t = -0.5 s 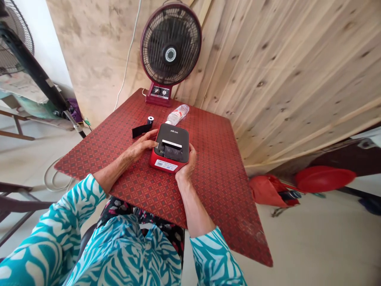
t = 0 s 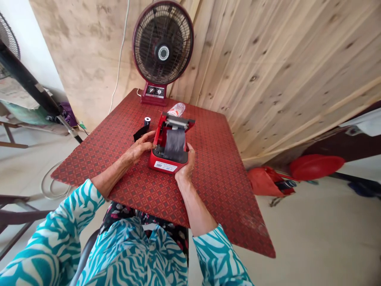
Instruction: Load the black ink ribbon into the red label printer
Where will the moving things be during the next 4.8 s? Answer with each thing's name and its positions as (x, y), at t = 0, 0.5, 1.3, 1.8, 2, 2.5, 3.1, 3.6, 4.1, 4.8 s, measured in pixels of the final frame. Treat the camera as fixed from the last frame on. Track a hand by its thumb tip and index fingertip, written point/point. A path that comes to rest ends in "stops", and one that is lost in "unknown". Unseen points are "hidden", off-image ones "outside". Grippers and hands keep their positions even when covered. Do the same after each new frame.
black ink ribbon roll: (174, 143) (174, 143) (180, 138) (181, 139) (178, 138) (139, 106) (131, 115) (129, 119) stops
left hand: (155, 146)/(160, 132) (155, 141)/(155, 131) (170, 144)/(170, 138) (175, 142)/(171, 136) (173, 142)/(170, 133) (138, 111)/(132, 106) (129, 122)/(128, 111) (128, 123)/(126, 113) (141, 119)/(145, 116) (141, 120)/(141, 114)

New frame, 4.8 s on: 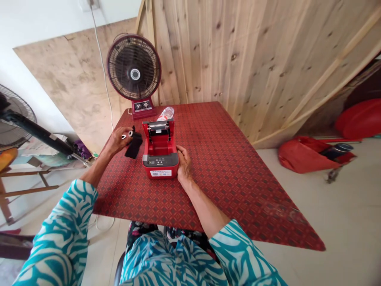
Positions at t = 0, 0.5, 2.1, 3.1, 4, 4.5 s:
black ink ribbon roll: (133, 136) (130, 175) (140, 176) (159, 141) (161, 147) (157, 158)
left hand: (133, 138)/(133, 133) (124, 178)/(127, 159) (153, 175)/(152, 170) (163, 152)/(160, 147) (161, 149)/(161, 148) (150, 148)/(153, 141)
right hand: (178, 151)/(174, 147) (179, 152)/(176, 148) (155, 182)/(150, 169) (185, 155)/(181, 152) (178, 155)/(176, 143) (163, 158)/(161, 160)

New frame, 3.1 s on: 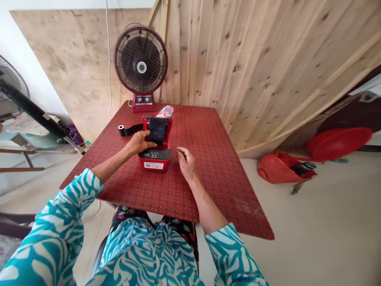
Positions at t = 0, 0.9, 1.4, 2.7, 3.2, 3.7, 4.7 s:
black ink ribbon roll: (156, 135) (157, 141) (153, 151) (156, 155) stops
left hand: (158, 146)/(156, 141) (157, 143)/(157, 142) (147, 140)/(152, 134) (147, 141)/(144, 128) (146, 141)/(145, 130) (146, 145)/(148, 132) (146, 150)/(145, 132)
right hand: (178, 152)/(175, 149) (172, 150)/(172, 139) (159, 151)/(156, 153) (160, 167)/(155, 167) (171, 141)/(173, 137) (172, 144)/(173, 137) (176, 148)/(173, 142)

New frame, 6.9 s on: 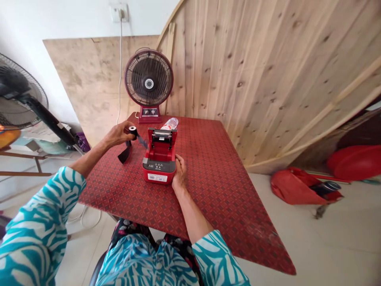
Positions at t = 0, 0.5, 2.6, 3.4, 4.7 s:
black ink ribbon roll: hidden hidden (158, 149) (158, 158) (155, 164)
black ink ribbon roll: (133, 133) (139, 141) stops
left hand: (133, 137)/(134, 129) (143, 144)/(141, 138) (159, 154)/(158, 144) (151, 153)/(160, 153) (147, 155)/(152, 150)
right hand: (176, 159)/(173, 155) (177, 159)/(174, 156) (175, 159)/(173, 154) (176, 159)/(173, 154) (163, 163)/(160, 162)

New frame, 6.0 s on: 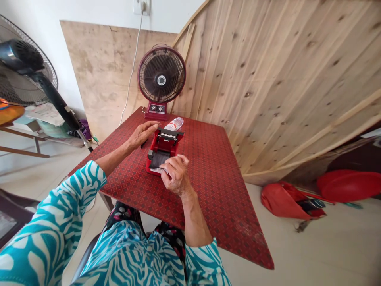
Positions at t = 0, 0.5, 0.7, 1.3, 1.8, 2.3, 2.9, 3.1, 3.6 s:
black ink ribbon roll: (160, 160) (159, 160) (166, 149) (166, 149) (166, 149) (166, 149) (166, 149) (172, 143) (173, 142)
left hand: (159, 125)/(160, 125) (155, 145)/(158, 136) (155, 147)/(155, 134) (155, 148)/(157, 136) (152, 152)/(156, 138) (151, 153)/(155, 137) (151, 149)/(156, 142) (159, 149)/(163, 150) (161, 147)/(164, 147)
right hand: (163, 168)/(160, 170) (163, 169)/(161, 172) (177, 156)/(175, 158) (177, 152)/(179, 145) (183, 152)/(181, 147) (182, 155)/(179, 151) (181, 154)/(176, 150) stops

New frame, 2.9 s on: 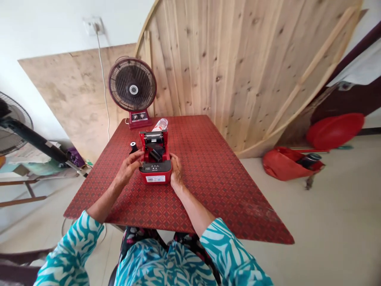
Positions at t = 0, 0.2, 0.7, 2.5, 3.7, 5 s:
black ink ribbon roll: (156, 153) (156, 152) (160, 148) (120, 149) (115, 157) hidden
black ink ribbon roll: (133, 147) (133, 147) (133, 147) (133, 147) (122, 146) (116, 170)
left hand: (142, 162)/(145, 153) (149, 160)/(154, 159) (152, 156)/(156, 154) (123, 151)/(117, 145) (122, 147)/(121, 141) (114, 165)/(115, 160)
right hand: (173, 157)/(168, 154) (172, 157)/(167, 154) (170, 157)/(166, 153) (171, 158)/(168, 154) (171, 158)/(167, 154) (180, 153)/(179, 148)

